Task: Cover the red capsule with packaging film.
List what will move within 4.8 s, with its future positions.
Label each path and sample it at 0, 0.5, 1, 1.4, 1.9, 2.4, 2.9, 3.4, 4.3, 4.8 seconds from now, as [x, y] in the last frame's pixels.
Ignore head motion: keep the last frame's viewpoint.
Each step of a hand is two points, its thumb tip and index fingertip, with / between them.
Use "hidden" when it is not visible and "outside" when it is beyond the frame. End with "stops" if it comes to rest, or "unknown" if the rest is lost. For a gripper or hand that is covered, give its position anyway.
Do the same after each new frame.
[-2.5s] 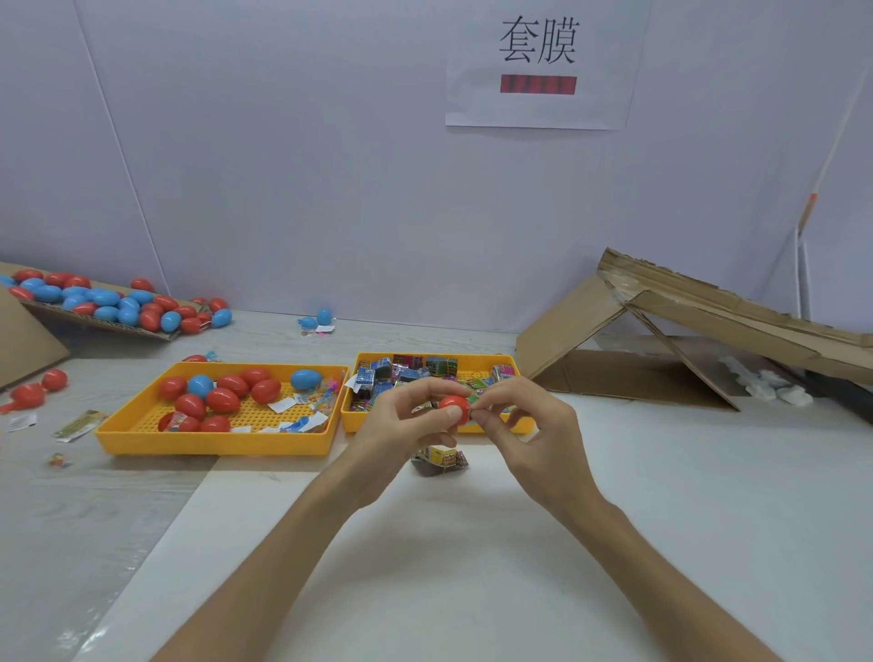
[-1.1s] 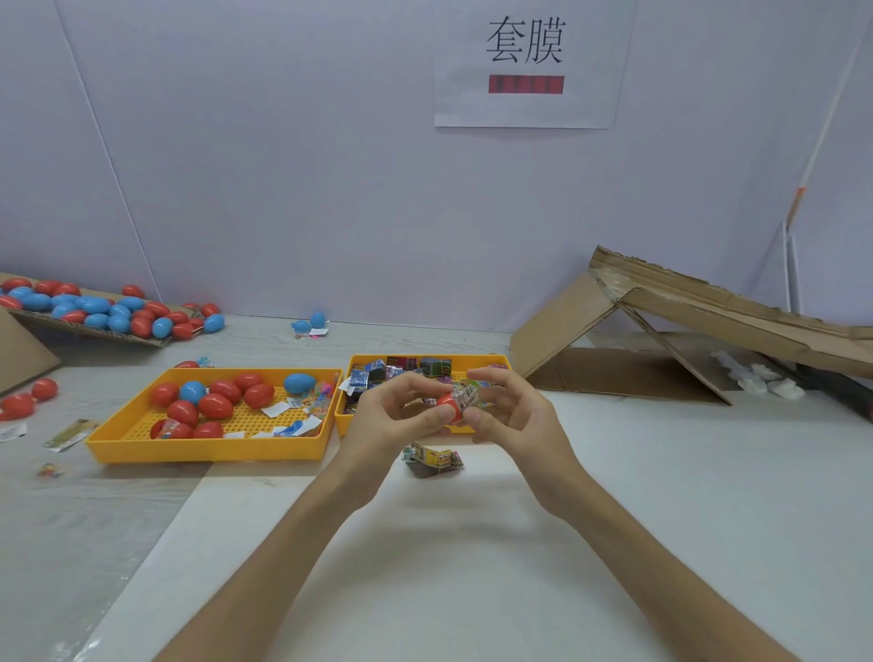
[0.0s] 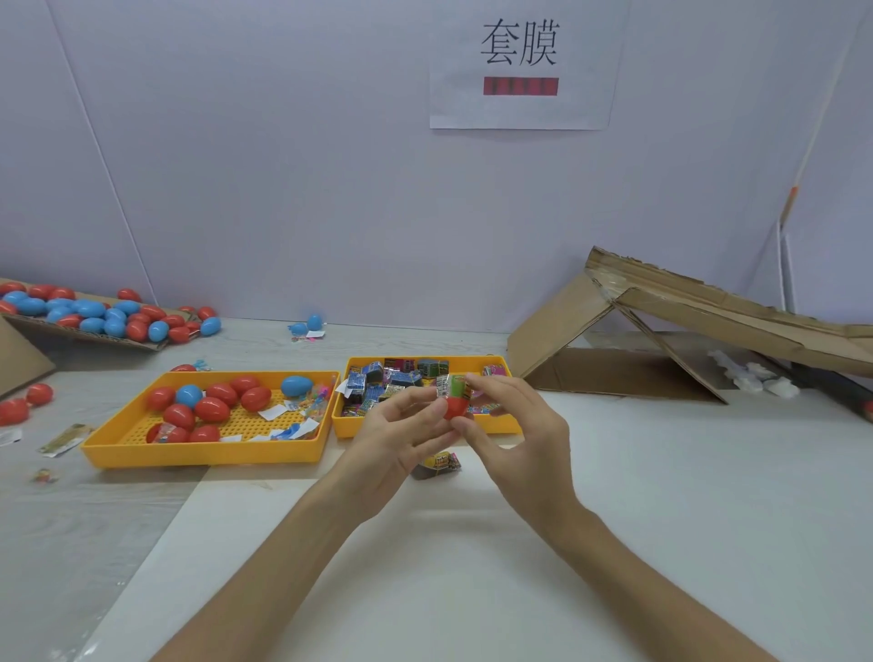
left hand: [443, 402]/[452, 393] [450, 406]/[460, 396] [446, 390]/[471, 386] [456, 399]/[479, 394] [443, 394]/[479, 392] [449, 399]/[484, 395] [442, 386]/[481, 390] [460, 393]/[490, 397] [456, 398]/[485, 401] [462, 401]/[488, 419]

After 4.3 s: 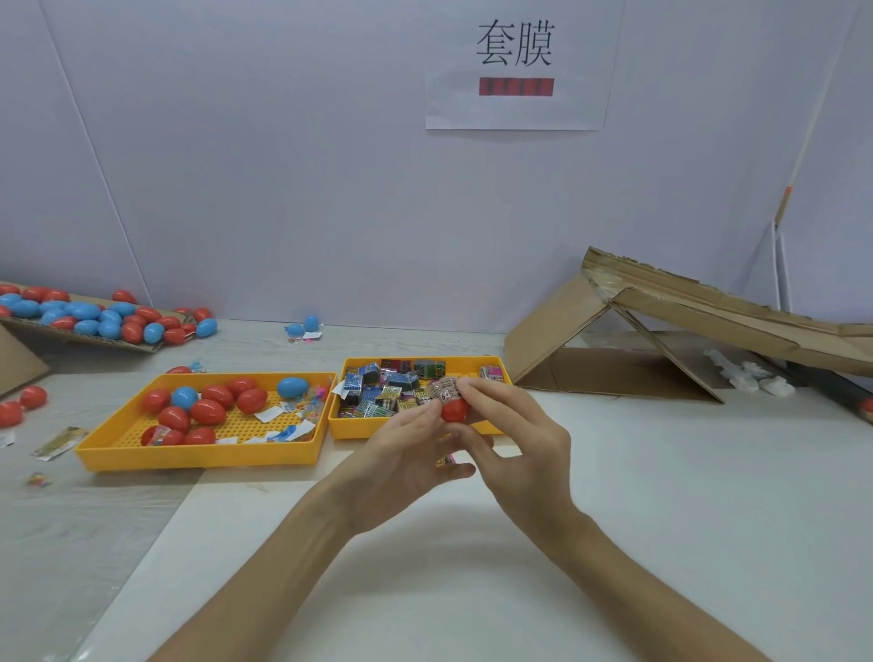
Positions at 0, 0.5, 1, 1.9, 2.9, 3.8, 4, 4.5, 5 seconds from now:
printed green film sleeve: [447, 392] [448, 396] [447, 397] [454, 401] [455, 405] [451, 417] [452, 416] [451, 412] [440, 403]
left hand: [452, 399]/[481, 401] [458, 401]/[484, 420] [436, 392]/[480, 396] [454, 407]/[449, 395] [445, 397]/[459, 383] [448, 404]/[469, 387] [447, 406]/[467, 386] [448, 398]/[461, 380] [455, 409]/[457, 382]
right hand: [459, 421]/[466, 381] [464, 417]/[468, 387] [459, 422]/[459, 381] [461, 403]/[467, 387] [464, 408]/[466, 391] [461, 413]/[460, 392] [464, 413]/[460, 393] [462, 410]/[458, 391] [461, 416]/[463, 412]

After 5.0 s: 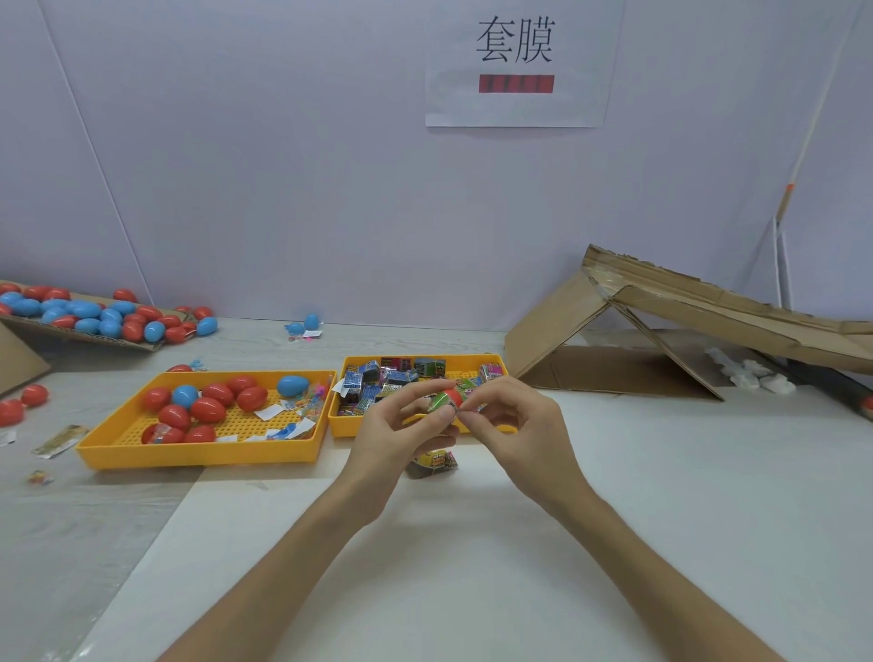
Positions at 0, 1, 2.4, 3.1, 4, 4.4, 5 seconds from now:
red egg-shaped capsule: [447, 401] [452, 418] [449, 410] [445, 410] [456, 410] [455, 410] [458, 416]
printed green film sleeve: [439, 401] [451, 419] [447, 408] [445, 410] [456, 410] [455, 410] [459, 416]
left hand: [455, 407]/[456, 380] [471, 432]/[468, 396] [437, 395]/[473, 408] [433, 387]/[482, 408] [447, 391]/[479, 410] [452, 397]/[480, 408] [457, 406]/[479, 425]
right hand: [461, 414]/[462, 410] [473, 423]/[473, 425] [458, 409]/[457, 388] [456, 411]/[454, 385] [462, 405]/[461, 386] [468, 404]/[465, 386] [474, 411]/[477, 416]

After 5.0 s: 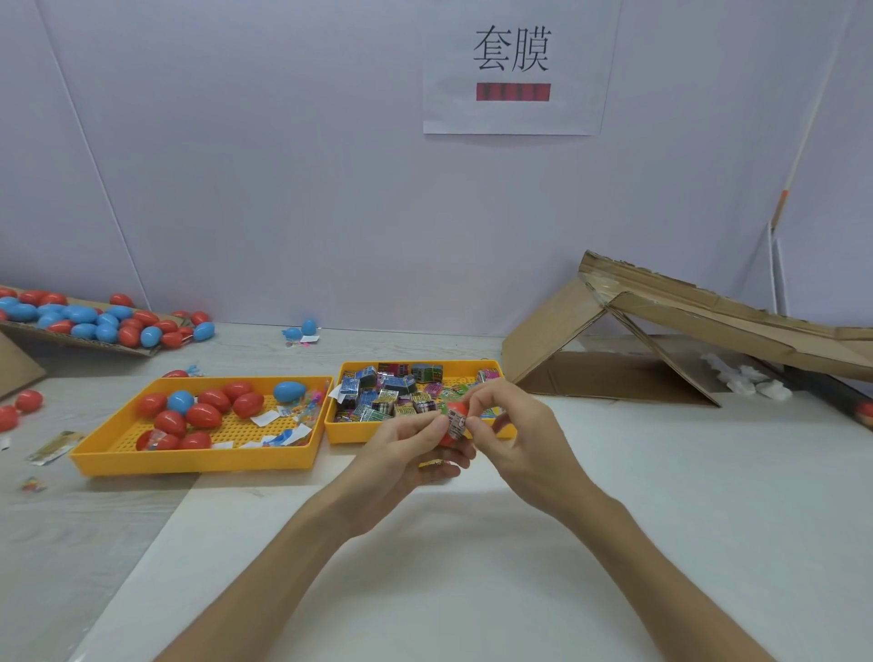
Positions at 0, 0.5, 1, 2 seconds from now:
red egg-shaped capsule: [454, 423] [452, 422] [456, 428] [502, 307]
printed green film sleeve: [456, 423] [452, 425] [457, 429] [502, 302]
left hand: [453, 413]/[475, 432] [449, 411]/[474, 431] [455, 413]/[481, 441] [444, 473]/[452, 462]
right hand: [470, 417]/[474, 422] [462, 415]/[456, 397] [464, 413]/[458, 391] [508, 302]/[496, 306]

